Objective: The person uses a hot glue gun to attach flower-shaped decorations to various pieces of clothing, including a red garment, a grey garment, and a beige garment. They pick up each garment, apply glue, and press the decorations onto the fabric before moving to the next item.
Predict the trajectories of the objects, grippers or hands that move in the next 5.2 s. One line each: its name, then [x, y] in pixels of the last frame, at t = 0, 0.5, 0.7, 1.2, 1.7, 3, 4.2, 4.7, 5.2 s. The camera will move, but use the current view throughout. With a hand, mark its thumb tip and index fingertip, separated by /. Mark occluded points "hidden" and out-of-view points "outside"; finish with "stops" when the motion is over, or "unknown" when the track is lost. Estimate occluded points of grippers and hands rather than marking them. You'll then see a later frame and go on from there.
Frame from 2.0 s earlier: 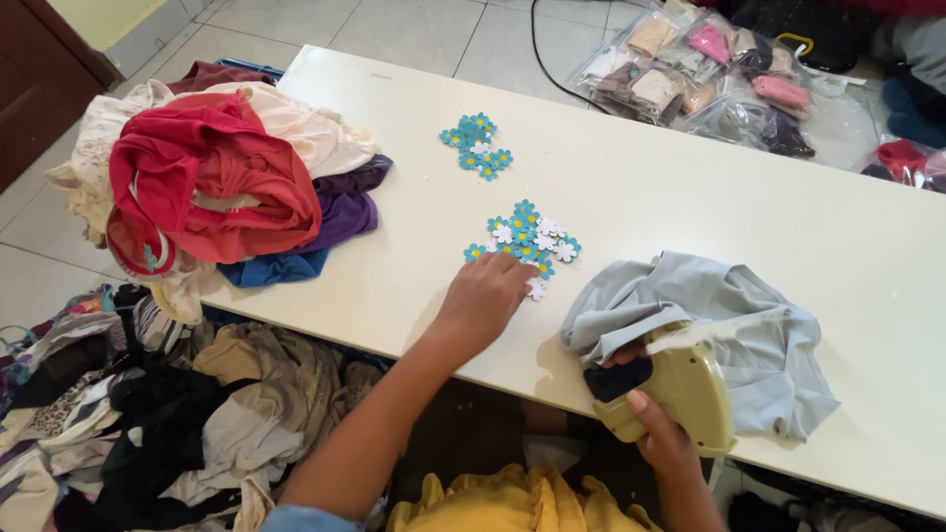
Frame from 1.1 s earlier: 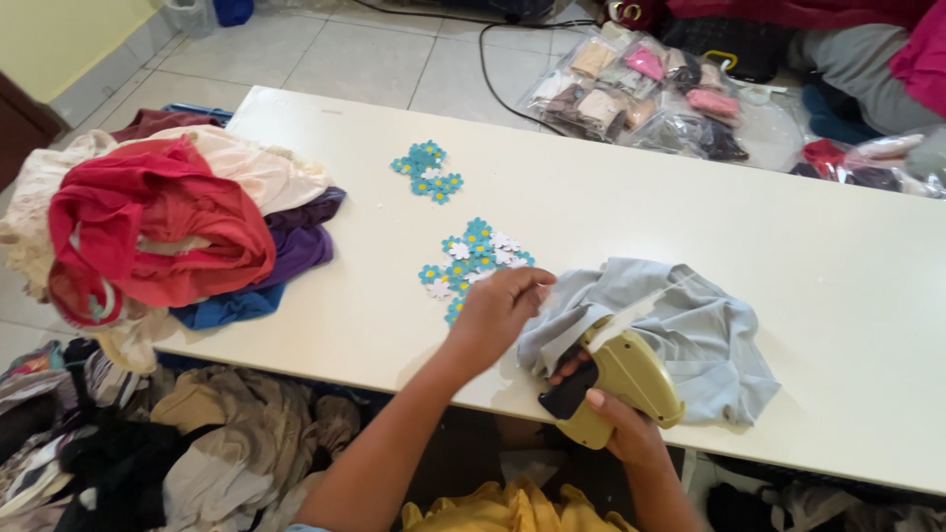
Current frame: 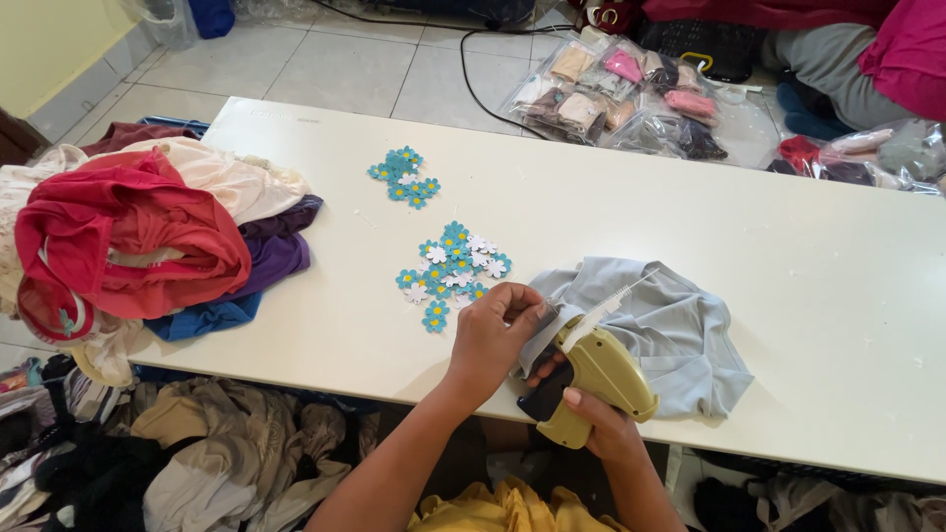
olive green tagging gun: [605, 377] [607, 376] [606, 374] [610, 376] [611, 379] hidden [640, 295] stops
light grey garment: [650, 325] [652, 325] [653, 326] [657, 326] [655, 326] [516, 250] [238, 323] [195, 275] [140, 213]
blue paper flower tag: [548, 310] [552, 311] hidden hidden hidden hidden hidden hidden [208, 205]
left hand: [540, 308]/[538, 307] [545, 313]/[543, 311] [558, 324]/[555, 315] [555, 325]/[556, 319] [558, 331]/[561, 328] [475, 175]/[463, 154] [245, 380]/[268, 387] unknown
right hand: [569, 392]/[556, 358] [572, 392]/[557, 359] [578, 383]/[574, 350] [578, 385]/[558, 370] [578, 388]/[565, 385] unknown

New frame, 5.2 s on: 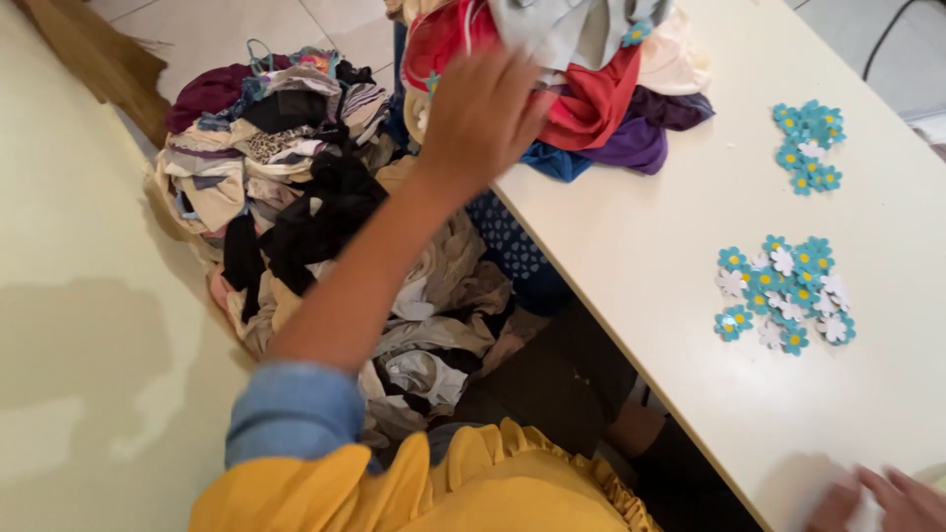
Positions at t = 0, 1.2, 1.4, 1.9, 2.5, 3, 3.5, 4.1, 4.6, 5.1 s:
plain pale beige garment: hidden [729, 524] outside [918, 529] outside outside outside outside outside outside
left hand: [548, 86]/[531, 85] [842, 508]/[867, 521] outside [803, 390]/[802, 369] [824, 511]/[807, 511] [934, 463]/[919, 443] [904, 444]/[891, 427] [896, 507]/[876, 510] outside [855, 427]/[830, 453]
right hand: [886, 501]/[865, 471] [740, 514]/[765, 463] outside/[844, 520] outside outside outside outside [858, 527]/[833, 514] [813, 527]/[835, 484] outside

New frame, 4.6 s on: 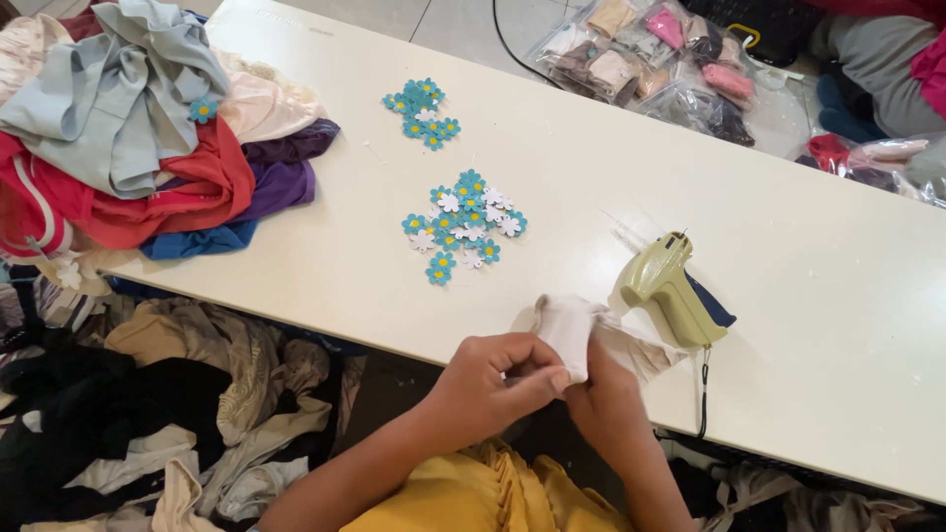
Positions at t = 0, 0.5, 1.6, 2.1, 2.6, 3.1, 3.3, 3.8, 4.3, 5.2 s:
olive green tagging gun: [667, 282] [667, 282] [669, 389] [577, 376] [582, 374] [597, 369] [613, 374] [645, 350] [643, 346] [620, 313]
plain pale beige garment: [588, 334] [594, 349] [567, 350] [617, 339] [644, 359] [662, 369] [670, 374] [572, 314] [570, 310] [545, 298]
left hand: [561, 377]/[557, 386] [510, 287]/[508, 316] [506, 311]/[507, 319] [509, 316]/[508, 318] [519, 335]/[504, 313] [539, 340]/[544, 314] [541, 337]/[550, 329] [513, 223]/[499, 214] [505, 213]/[514, 197] [530, 222]/[522, 228]
right hand: [565, 368]/[565, 327] [715, 385]/[688, 354] [670, 427]/[627, 378] [571, 398]/[537, 382] [563, 409]/[535, 372] [580, 394]/[549, 370] [571, 390]/[558, 360] [604, 359]/[613, 322] [597, 356]/[596, 326] [588, 348]/[586, 330]

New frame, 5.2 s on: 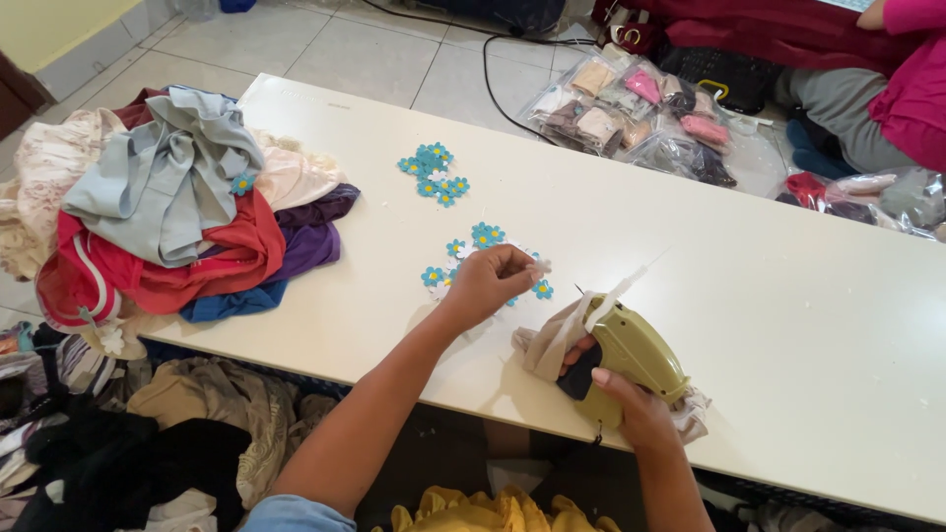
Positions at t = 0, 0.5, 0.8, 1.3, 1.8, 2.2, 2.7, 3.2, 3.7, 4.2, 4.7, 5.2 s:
olive green tagging gun: [628, 355] [619, 349] [622, 344] [612, 347] [607, 351] [717, 402] [737, 323] [750, 327] stops
plain pale beige garment: [554, 343] [549, 339] [549, 338] [546, 348] [557, 355] [584, 352] [630, 385] [500, 218] [223, 156] stops
beige lace-trimmed garment: hidden hidden hidden hidden hidden hidden hidden hidden hidden hidden [270, 448] [514, 392]
blue paper flower tag: [540, 267] [557, 287] [558, 289] [565, 298] hidden hidden hidden hidden hidden hidden hidden hidden
left hand: [538, 274]/[531, 279] [549, 289]/[548, 291] [546, 293]/[551, 288] [563, 303]/[565, 297] [553, 305]/[557, 300] [532, 282]/[537, 275] [577, 379]/[580, 350] [492, 177]/[470, 178] [164, 201]/[137, 164] [281, 462]/[280, 448] [253, 398]/[251, 411] [512, 362]/[518, 301]
right hand: [600, 391]/[597, 373] [599, 398]/[591, 368] [599, 396]/[592, 367] [577, 360]/[565, 350] [569, 354]/[565, 354] [679, 413]/[660, 376] [720, 347]/[770, 332] [584, 311]/[585, 290] [522, 273]/[526, 245] [517, 278]/[526, 258] [518, 284]/[523, 256] [536, 362]/[533, 327]

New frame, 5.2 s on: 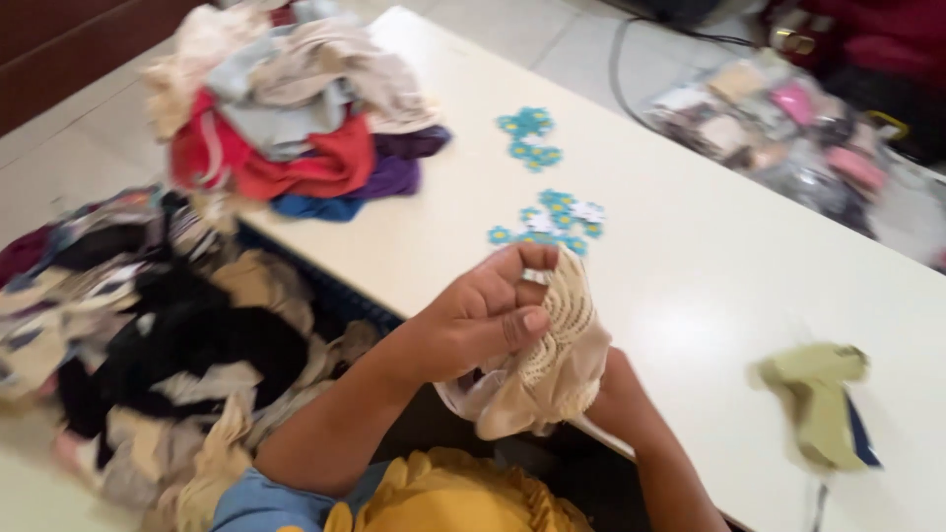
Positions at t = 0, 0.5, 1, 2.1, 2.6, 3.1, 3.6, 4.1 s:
olive green tagging gun: [820, 396] [820, 396] [820, 396] [820, 396] [820, 396] [823, 375] [842, 448] [676, 424]
beige lace-trimmed garment: [544, 362] [675, 402] [663, 413] [694, 404] [684, 391] [687, 393] [669, 384] [696, 383]
left hand: [550, 319]/[575, 265] [616, 302]/[605, 275] [597, 336]/[591, 331] [612, 331]/[599, 344] [610, 318]/[581, 338] [606, 316]/[579, 340] [604, 316]/[587, 343] [601, 317]/[577, 341]
right hand: [577, 346]/[584, 311] [787, 356]/[790, 343] [755, 420]/[746, 391] [791, 450]/[788, 430] [646, 404]/[666, 375] [804, 395]/[861, 385] [839, 469]/[809, 381] [656, 436]/[637, 402]

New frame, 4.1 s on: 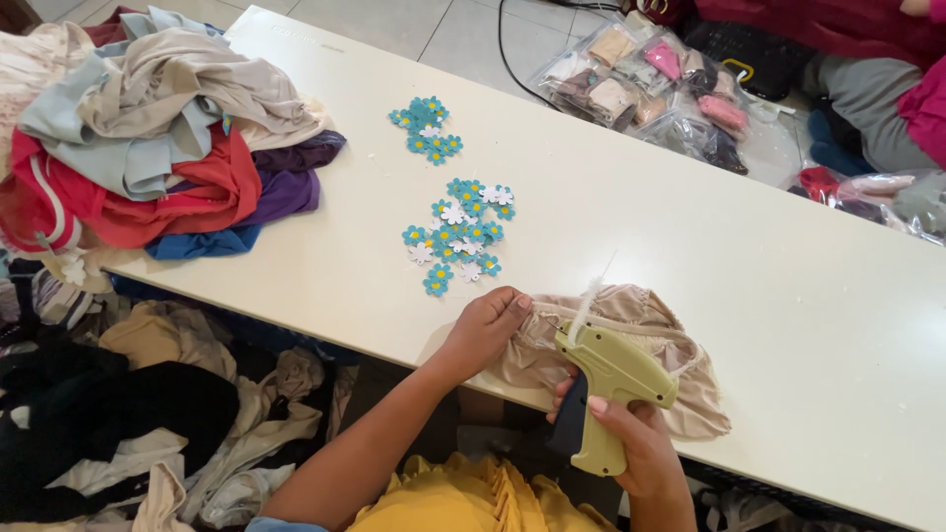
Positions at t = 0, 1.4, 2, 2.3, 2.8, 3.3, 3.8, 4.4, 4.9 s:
olive green tagging gun: [610, 381] [595, 385] [622, 370] [625, 369] [634, 381] [630, 377] [634, 379] [625, 373] [647, 391]
beige lace-trimmed garment: [621, 340] [634, 343] [611, 322] [611, 320] [630, 331] [641, 333] [652, 334] stops
blue paper flower tag: hidden hidden [442, 273] [442, 276] [542, 280] [573, 298] [582, 305] hidden hidden
left hand: [527, 297]/[510, 325] [539, 347]/[539, 327] [438, 282]/[441, 262] [440, 271]/[441, 269] [537, 281]/[523, 307] [562, 301]/[559, 307] [572, 315]/[574, 304] [563, 321]/[566, 308] [568, 330]/[573, 321]
right hand: [595, 398]/[574, 370] [579, 398]/[560, 363] [588, 381]/[605, 354] [588, 393]/[586, 381] [580, 386]/[583, 355] [588, 395]/[579, 384] [578, 394]/[585, 369] [577, 392]/[578, 369] [576, 386]/[568, 382]

